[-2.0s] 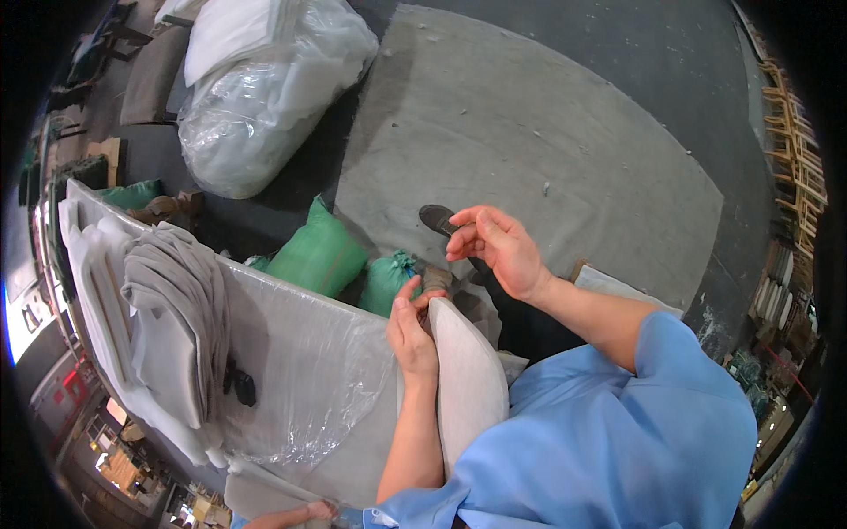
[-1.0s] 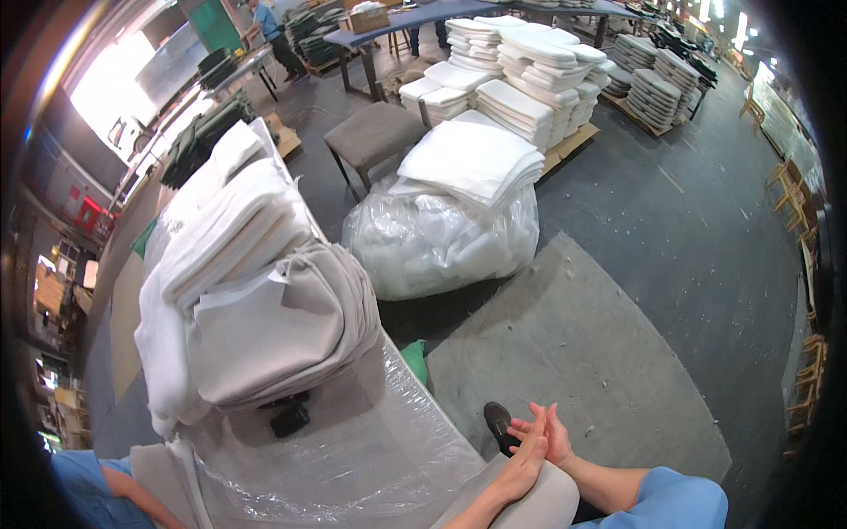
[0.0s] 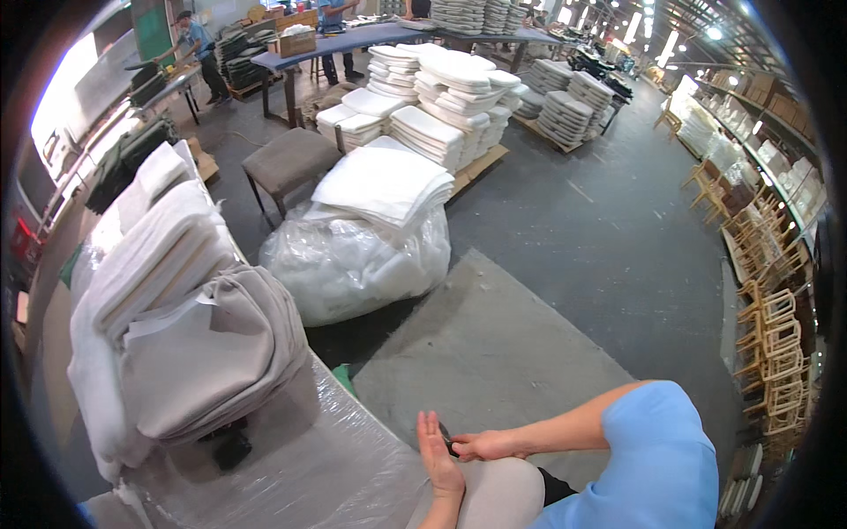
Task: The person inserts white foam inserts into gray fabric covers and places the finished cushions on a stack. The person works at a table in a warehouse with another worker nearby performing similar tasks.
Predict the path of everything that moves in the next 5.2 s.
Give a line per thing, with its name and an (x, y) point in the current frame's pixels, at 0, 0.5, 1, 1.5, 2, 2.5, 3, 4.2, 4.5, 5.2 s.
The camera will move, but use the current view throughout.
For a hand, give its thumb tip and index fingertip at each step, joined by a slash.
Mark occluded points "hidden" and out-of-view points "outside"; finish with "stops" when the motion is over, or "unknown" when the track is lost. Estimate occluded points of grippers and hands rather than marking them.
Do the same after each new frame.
gray fabric-covered foam cushion: (498, 497) (504, 497) (506, 493) (507, 488) (508, 486) (500, 490) outside outside outside (455, 524)
left hand: (432, 436)/(422, 414) (437, 433)/(423, 413) (445, 431)/(431, 413) (448, 428)/(436, 410) (447, 427)/(438, 413) (467, 429)/(456, 409) outside outside outside (442, 482)/(448, 483)
right hand: (449, 448)/(452, 442) (449, 457)/(447, 458) (448, 458)/(445, 459) (447, 457)/(445, 460) (446, 459)/(445, 463) (439, 452)/(429, 448) (491, 478)/(469, 448) outside outside outside/(481, 517)

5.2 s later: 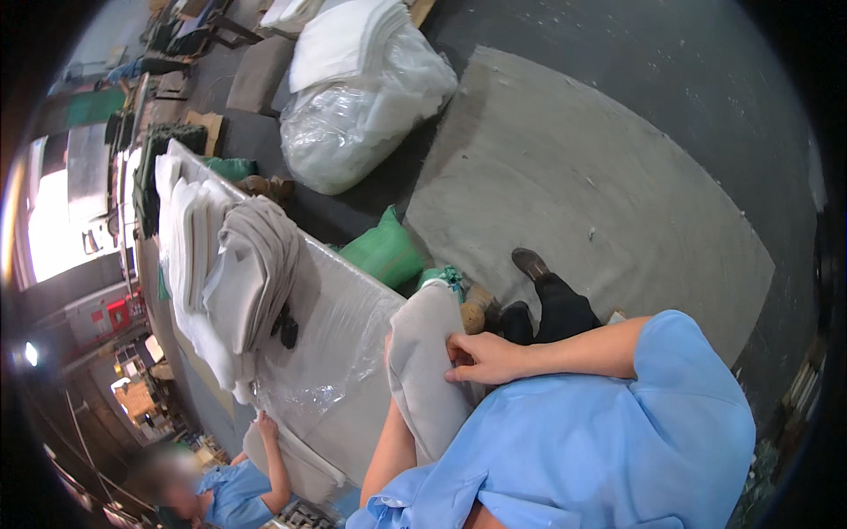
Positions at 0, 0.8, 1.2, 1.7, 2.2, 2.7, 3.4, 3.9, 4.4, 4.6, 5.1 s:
gray fabric-covered foam cushion: (426, 368) (430, 369) (426, 369) (468, 357) (495, 353) (511, 356) (508, 349) (487, 347) (484, 352) (477, 356) (469, 353)
left hand: (416, 324)/(431, 323) (453, 285)/(438, 291) (453, 297)/(436, 299) (479, 281)/(475, 290) (470, 271)/(471, 280) (488, 273)/(487, 285) (470, 277)/(471, 287) (456, 281)/(460, 294) (451, 286)/(453, 299) (444, 285)/(448, 294) (442, 278)/(465, 283)
right hand: (448, 379)/(457, 361) (458, 311)/(461, 326) (457, 299)/(451, 314) (484, 290)/(471, 303) (485, 275)/(481, 290) (502, 268)/(495, 287) (484, 258)/(485, 281) (461, 264)/(470, 284) (446, 281)/(451, 298) (446, 291)/(449, 304) (451, 287)/(446, 298)

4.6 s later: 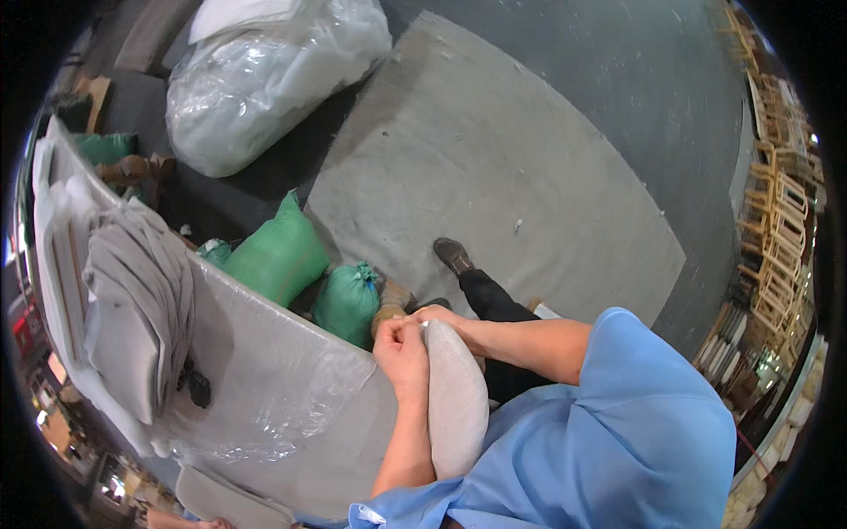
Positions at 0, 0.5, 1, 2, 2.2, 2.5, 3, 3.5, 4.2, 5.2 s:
gray fabric-covered foam cushion: (454, 399) (453, 404) (444, 404) (463, 402) (470, 406) (480, 401) (470, 398) (451, 404) (431, 426) (444, 431)
left hand: (403, 319)/(409, 330) (416, 323)/(441, 323) (392, 329)/(409, 303) (390, 330)/(376, 294) (381, 331)/(364, 297) (396, 322)/(379, 287) (405, 389)/(391, 380) (415, 413)/(404, 416) (384, 436)/(380, 431) (380, 446)/(392, 445)
right hand: (396, 318)/(400, 333) (404, 315)/(399, 328) (458, 277)/(444, 285) (440, 274)/(429, 263) (406, 318)/(406, 294) (414, 340)/(403, 321) (422, 301)/(432, 323) (409, 375)/(430, 337) (390, 401)/(375, 386) (378, 382)/(387, 368)

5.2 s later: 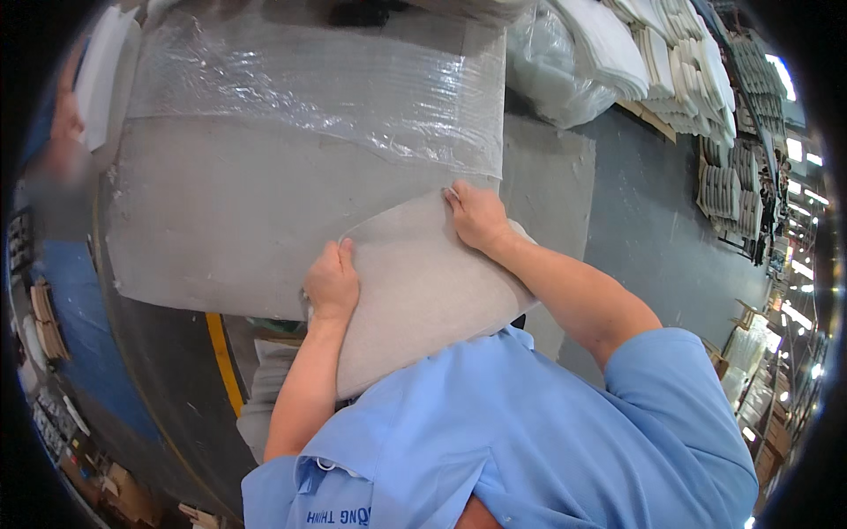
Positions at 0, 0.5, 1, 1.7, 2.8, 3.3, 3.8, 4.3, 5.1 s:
gray fabric-covered foam cushion: (421, 288) (416, 282) (412, 284) (434, 273) (450, 254) (445, 249) (431, 271) (442, 275) (425, 271)
left hand: (348, 240)/(341, 258) (340, 261)/(326, 275) (331, 252)/(324, 267) (324, 326)/(276, 283) (360, 260)/(358, 251) (387, 253)/(377, 242) (390, 233)/(380, 234) (392, 224)/(383, 231) (359, 239)/(351, 244)
right hand: (446, 195)/(455, 198) (451, 187)/(462, 190) (449, 190)/(455, 190) (576, 228)/(556, 209) (472, 313)/(431, 304) (413, 241)/(387, 211) (415, 219)/(418, 211) (423, 202)/(428, 202) (460, 183)/(467, 182)

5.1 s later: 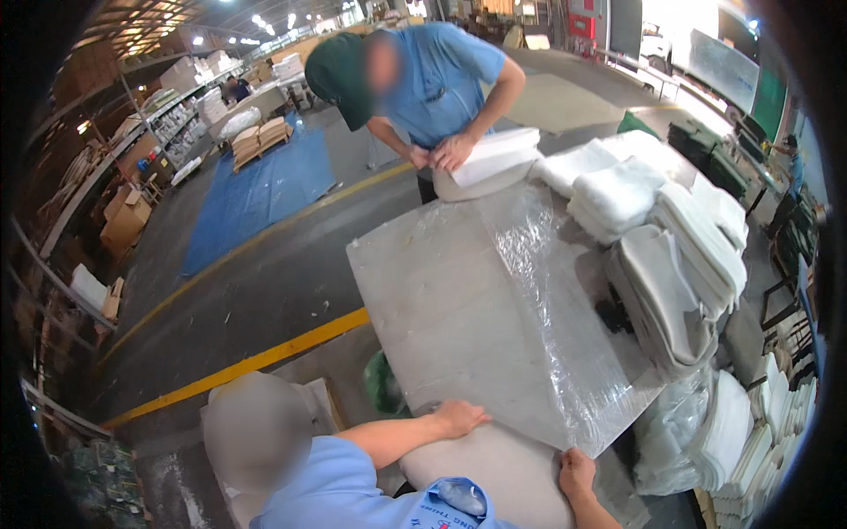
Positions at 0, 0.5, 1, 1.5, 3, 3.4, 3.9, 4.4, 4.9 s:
gray fabric-covered foam cushion: (490, 473) (499, 477) (492, 482) (489, 484) (502, 478) (498, 484) (501, 484) (490, 486) (539, 421)
left hand: (488, 419)/(478, 417) (448, 377)/(443, 385) (421, 433)/(415, 422) (424, 429)/(403, 427) (419, 442)/(408, 431) (415, 451)/(401, 434) (428, 443)/(413, 429) (429, 428)/(419, 434) (424, 432)/(427, 388)
right hand: (561, 450)/(564, 454) (608, 447)/(606, 448) (564, 492)/(564, 502) (571, 490)/(567, 506) (568, 493)/(571, 496) (566, 486)/(563, 501) (564, 474)/(558, 496) (562, 469)/(555, 487) (671, 389)/(642, 387)

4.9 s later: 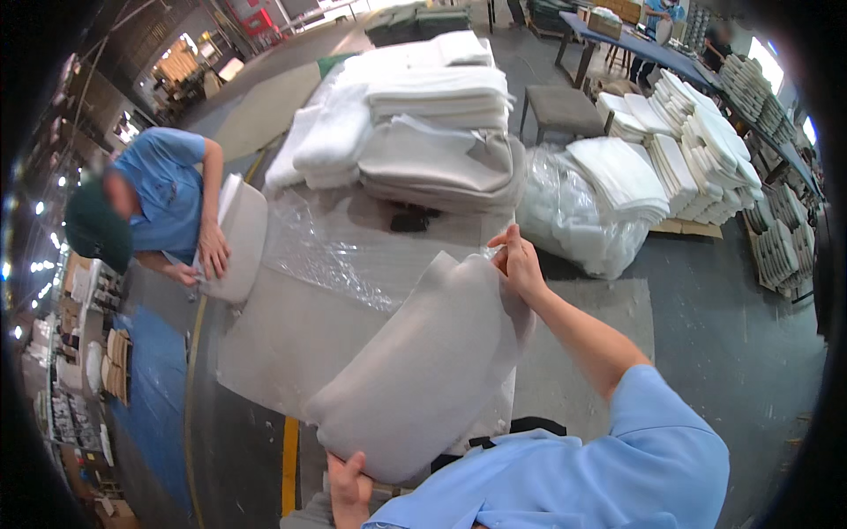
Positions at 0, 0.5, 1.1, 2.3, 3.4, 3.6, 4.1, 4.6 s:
gray fabric-covered foam cushion: (423, 368) (448, 359) (465, 350) (484, 348) (473, 345) (478, 337) (438, 338) (418, 359)
left hand: (362, 459)/(335, 428) (451, 465)/(420, 429) (456, 399)/(447, 357) (473, 251)/(472, 252) (437, 257)/(436, 251) (399, 329)/(409, 321) (373, 429)/(390, 408) (297, 306)/(326, 299)
right hand: (507, 226)/(485, 250) (512, 220)/(488, 229) (494, 225)/(476, 221) (477, 287)/(489, 293) (457, 217)/(461, 249) (465, 209)/(467, 243) (481, 208)/(477, 236) (504, 388)/(501, 392)

